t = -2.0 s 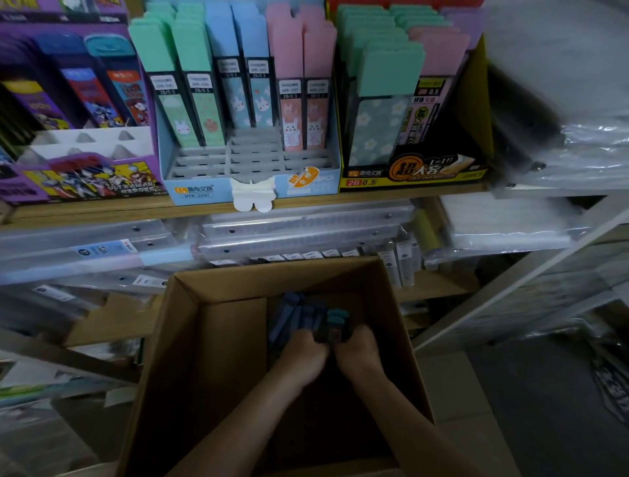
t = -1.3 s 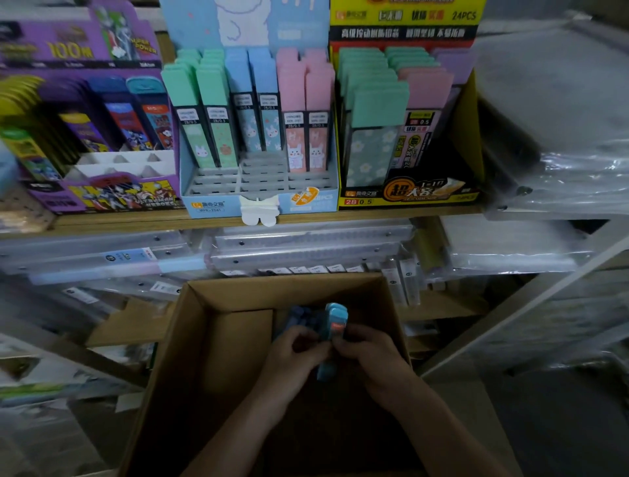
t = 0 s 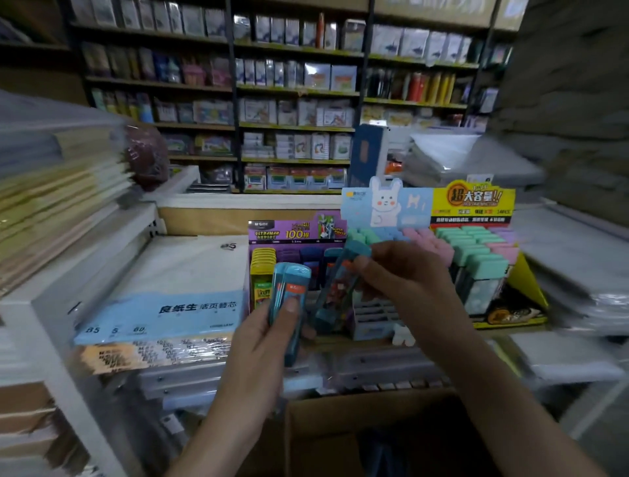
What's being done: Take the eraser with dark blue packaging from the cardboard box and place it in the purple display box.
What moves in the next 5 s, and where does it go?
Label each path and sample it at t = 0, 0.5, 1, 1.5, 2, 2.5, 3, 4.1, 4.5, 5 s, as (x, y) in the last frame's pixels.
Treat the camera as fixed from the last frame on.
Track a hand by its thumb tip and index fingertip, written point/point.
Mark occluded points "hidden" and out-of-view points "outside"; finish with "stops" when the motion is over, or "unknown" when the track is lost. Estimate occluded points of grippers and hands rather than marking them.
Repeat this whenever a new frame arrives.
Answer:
teal eraser pack: (339, 285) (343, 251) (336, 264) (334, 267) hidden hidden hidden hidden hidden hidden
teal eraser pack: (292, 311) (300, 294) (307, 293) (313, 289) (336, 284) (349, 241) (336, 264) hidden hidden hidden
teal eraser pack: (277, 297) (284, 283) (288, 282) (293, 276) (311, 275) (280, 286) (294, 280) (333, 265) (337, 273) (337, 273)
left hand: (291, 299)/(307, 292) (302, 284)/(311, 281) (306, 282)/(318, 282) (314, 278)/(324, 276) (338, 275)/(343, 268) (283, 276)/(305, 286) (299, 277)/(316, 267) (329, 266)/(331, 256) (332, 274)/(332, 279) (330, 279)/(323, 271)
right hand: (357, 259)/(357, 265) (350, 235)/(354, 225) (337, 255)/(343, 240) (336, 260)/(339, 256) (342, 245)/(338, 248) (353, 223)/(355, 213) (332, 253)/(335, 241) (391, 253)/(395, 255) (402, 270)/(402, 270) (423, 308)/(427, 310)

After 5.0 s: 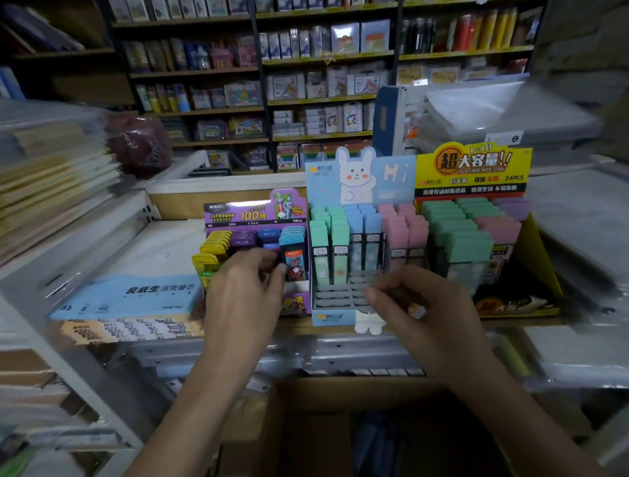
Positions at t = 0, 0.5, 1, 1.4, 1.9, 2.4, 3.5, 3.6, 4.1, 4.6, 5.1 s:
dark blue eraser pack: hidden hidden hidden hidden hidden (369, 448) (191, 337) (195, 310) (225, 245) (240, 249) (235, 258)
dark blue eraser pack: hidden hidden hidden hidden hidden hidden (198, 357) (186, 352) (178, 333) (195, 324) (206, 322)
dark blue eraser pack: hidden hidden hidden hidden hidden hidden (184, 317) (171, 313) (158, 302) (178, 294) (187, 293)
dark blue eraser pack: hidden hidden hidden hidden hidden hidden (168, 321) (155, 317) (142, 305) (162, 296) (171, 295)
left hand: (281, 262)/(277, 254) (343, 403)/(347, 392) (368, 451)/(358, 423) (385, 454)/(381, 444) (379, 456)/(381, 441) (370, 448)/(368, 429) (195, 333)/(223, 310) (184, 327)/(211, 310) (180, 303)/(198, 299) (196, 299)/(216, 292) (207, 295)/(227, 290)
right hand: (370, 296)/(372, 299) (409, 421)/(405, 417) (416, 467)/(411, 449) (405, 476)/(395, 452) (391, 453)/(381, 444) (369, 434)/(364, 428) (255, 286)/(266, 296) (262, 261)/(266, 250) (266, 219)/(267, 209) (273, 232)/(273, 222) (270, 218)/(272, 224)

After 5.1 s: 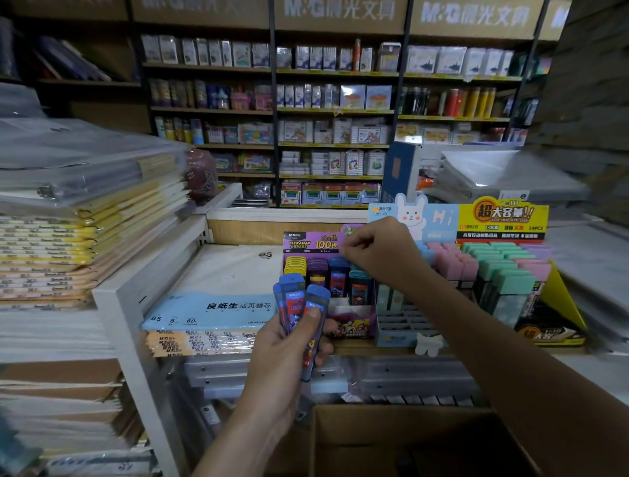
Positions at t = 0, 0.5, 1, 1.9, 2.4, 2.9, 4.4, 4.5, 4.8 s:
dark blue eraser pack: (313, 332) (322, 321) (333, 271) (339, 278) hidden hidden hidden hidden hidden
dark blue eraser pack: (295, 307) (300, 303) (293, 307) (306, 312) (330, 300) (340, 273) stops
dark blue eraser pack: (281, 308) (287, 303) (279, 302) (289, 301) (310, 296) (308, 314) (300, 318) stops
left hand: (318, 309)/(326, 306) (321, 298)/(326, 298) (297, 296)/(315, 307) (305, 307)/(323, 307) (330, 293)/(343, 289) (312, 293)/(332, 294) (300, 302)/(318, 298) (302, 303)/(318, 299) (306, 306)/(322, 300)
right hand: (346, 248)/(347, 253) (324, 279)/(330, 281) (349, 239)/(357, 242) (340, 264)/(344, 257) (342, 242)/(343, 261) (348, 242)/(350, 237) (345, 248)/(343, 239) stops

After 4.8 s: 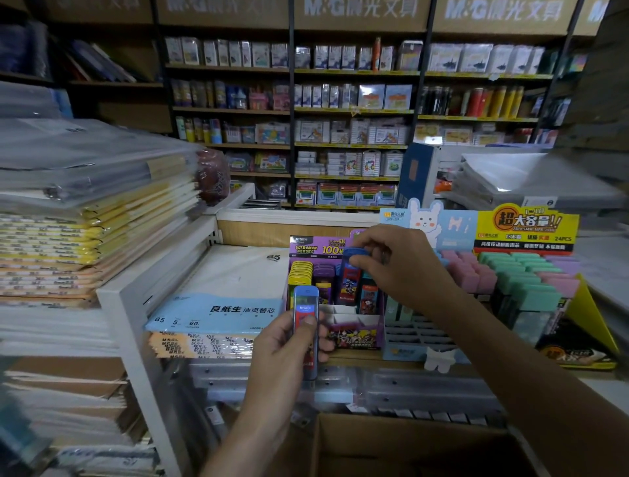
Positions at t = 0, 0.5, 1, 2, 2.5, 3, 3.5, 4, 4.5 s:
dark blue eraser pack: (350, 277) (346, 290) hidden hidden hidden hidden hidden hidden hidden
dark blue eraser pack: (306, 330) (313, 323) (341, 286) (345, 293) stops
dark blue eraser pack: hidden hidden hidden hidden outside outside outside outside (401, 414)
yellow eraser pack: hidden hidden hidden (296, 280) (295, 282) (298, 301) stops
left hand: (309, 314)/(326, 309) (315, 313)/(321, 302) (339, 279)/(339, 270) (340, 287)/(341, 281) (336, 301)/(333, 290) (388, 445)/(396, 432) outside outside/(417, 467) (394, 393)/(393, 375)
right hand: (353, 255)/(352, 248) (344, 283)/(350, 267) (376, 267)/(379, 270) (458, 417)/(462, 407) outside outside/(417, 469) outside/(415, 459) outside/(417, 434) (404, 457)/(398, 418)

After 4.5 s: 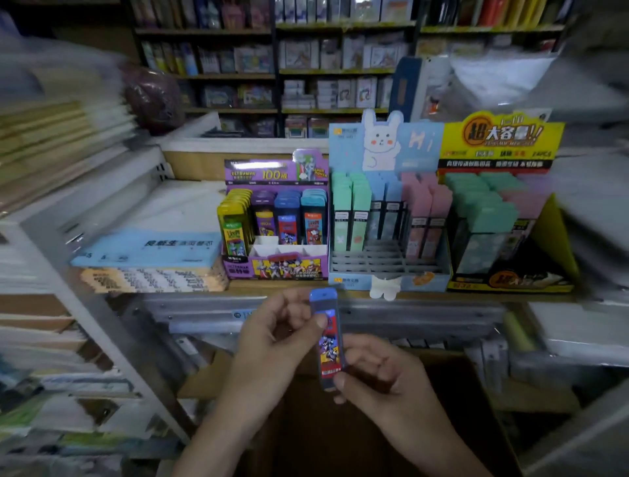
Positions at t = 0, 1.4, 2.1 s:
dark blue eraser pack: (328, 338) (281, 208) (284, 220)
left hand: (324, 320)/(324, 302) (279, 187)/(280, 175) (267, 202)/(270, 191)
right hand: (333, 378)/(329, 343) (379, 263)/(380, 265) (381, 269)/(374, 259)

